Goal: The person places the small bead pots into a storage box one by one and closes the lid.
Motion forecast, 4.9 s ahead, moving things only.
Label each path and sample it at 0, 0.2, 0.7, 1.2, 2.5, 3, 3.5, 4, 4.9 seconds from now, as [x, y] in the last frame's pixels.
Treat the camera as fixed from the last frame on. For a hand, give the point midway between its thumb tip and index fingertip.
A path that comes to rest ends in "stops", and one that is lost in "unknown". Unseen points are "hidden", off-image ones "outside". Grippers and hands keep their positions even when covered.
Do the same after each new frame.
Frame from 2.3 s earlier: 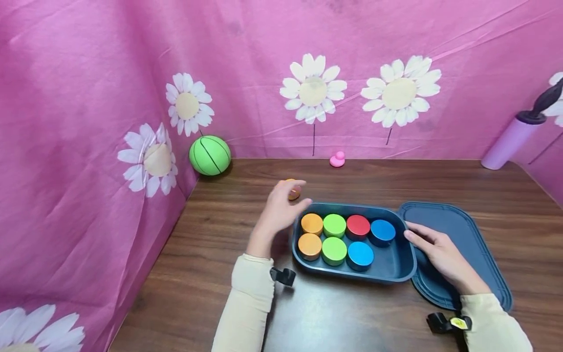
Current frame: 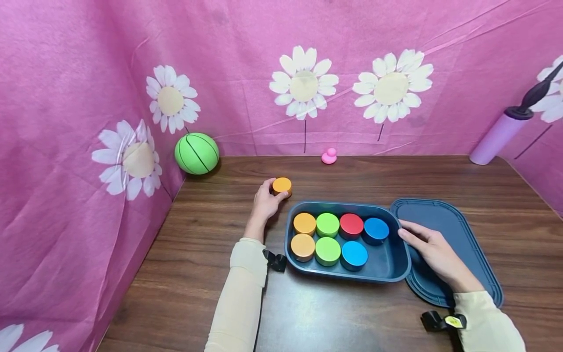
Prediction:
small bead pot with orange lid: [281, 188] [281, 187] [283, 185] [289, 182] [381, 234] [391, 246] [393, 253] [394, 257] [391, 263]
left hand: [286, 185] [285, 186] [287, 184] [293, 180] [384, 233] [395, 249] [398, 255] [400, 259] [397, 264]

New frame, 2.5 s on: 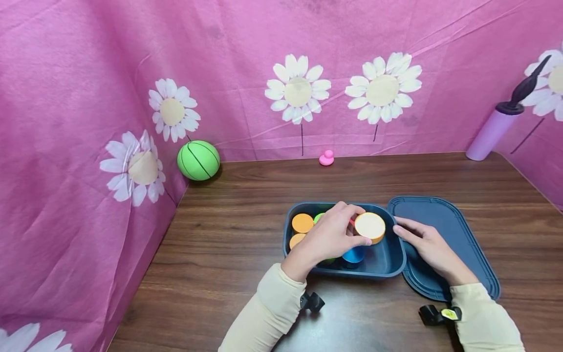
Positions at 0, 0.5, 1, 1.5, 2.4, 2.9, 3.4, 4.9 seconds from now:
small bead pot with orange lid: [369, 229] [380, 241] [383, 247] [385, 252] [382, 257] [382, 257] [381, 257] [374, 256]
left hand: [375, 230] [387, 244] [391, 251] [393, 255] [392, 259] [388, 259] [388, 257] [378, 243]

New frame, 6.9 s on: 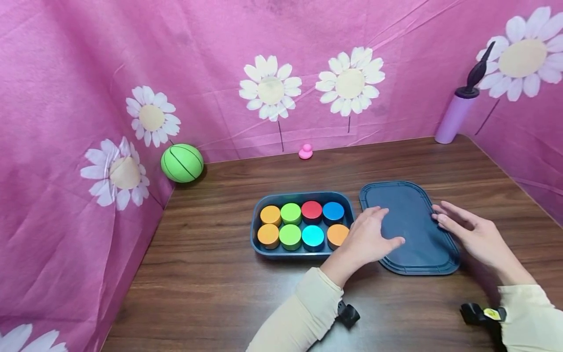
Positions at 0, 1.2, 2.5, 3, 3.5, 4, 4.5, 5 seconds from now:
dark blue storage box lid: [407, 226] [406, 226] [410, 217] [392, 213] [388, 211] [388, 211] [388, 207] [386, 206]
left hand: [406, 225] [396, 225] [382, 202] [358, 201] [349, 200] stops
right hand: [451, 211] [451, 216] [468, 208] [452, 205] [441, 206] [445, 204] [449, 200] [450, 198]

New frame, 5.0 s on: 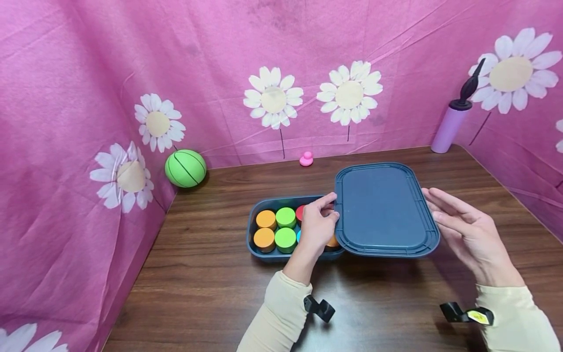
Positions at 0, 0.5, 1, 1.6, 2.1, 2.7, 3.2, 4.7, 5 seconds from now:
dark blue storage box lid: [384, 210] [379, 208] [372, 204] [370, 198] [370, 195] [367, 195] [368, 195] [359, 211] [362, 212]
left hand: [345, 203] [353, 199] [362, 197] [376, 201] [376, 199] [372, 198] [373, 199] [353, 195] [342, 185]
right hand: [444, 202] [440, 196] [424, 193] [417, 192] [397, 192] [383, 195] [384, 198] [374, 215] [372, 217]

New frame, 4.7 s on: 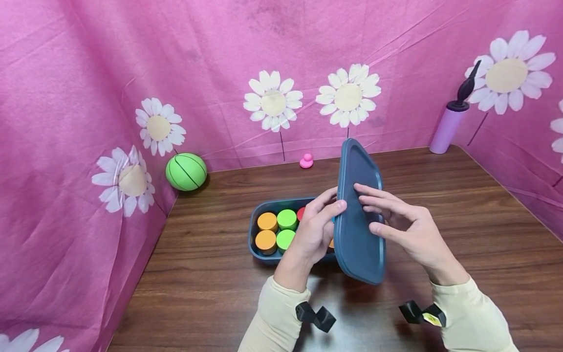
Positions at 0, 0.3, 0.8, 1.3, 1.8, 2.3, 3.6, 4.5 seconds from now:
dark blue storage box lid: [360, 211] [363, 212] [363, 208] [358, 206] [356, 204] [349, 208] [333, 238] [331, 238]
left hand: [354, 195] [343, 186] [329, 181] [323, 179] [320, 180] [310, 184] [289, 210] [277, 209]
right hand: [375, 215] [373, 217] [398, 196] [408, 198] [406, 198] [391, 198] [371, 210] [397, 230]

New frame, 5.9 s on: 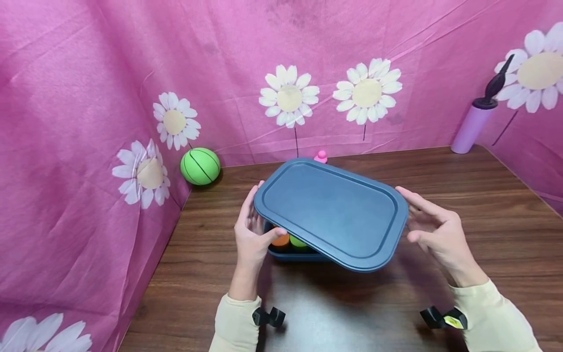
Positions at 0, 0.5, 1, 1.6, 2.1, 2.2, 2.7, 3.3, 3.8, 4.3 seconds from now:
dark blue storage box lid: [331, 211] [330, 209] [327, 206] [318, 201] [321, 209] [321, 211] [317, 220] [313, 222] [315, 224] hidden
left hand: [273, 206] [261, 206] [257, 218] [258, 224] [266, 233] stops
right hand: [410, 209] [413, 202] [409, 193] [391, 184] [384, 194] [382, 197] [373, 206] [370, 210] [371, 213] unknown

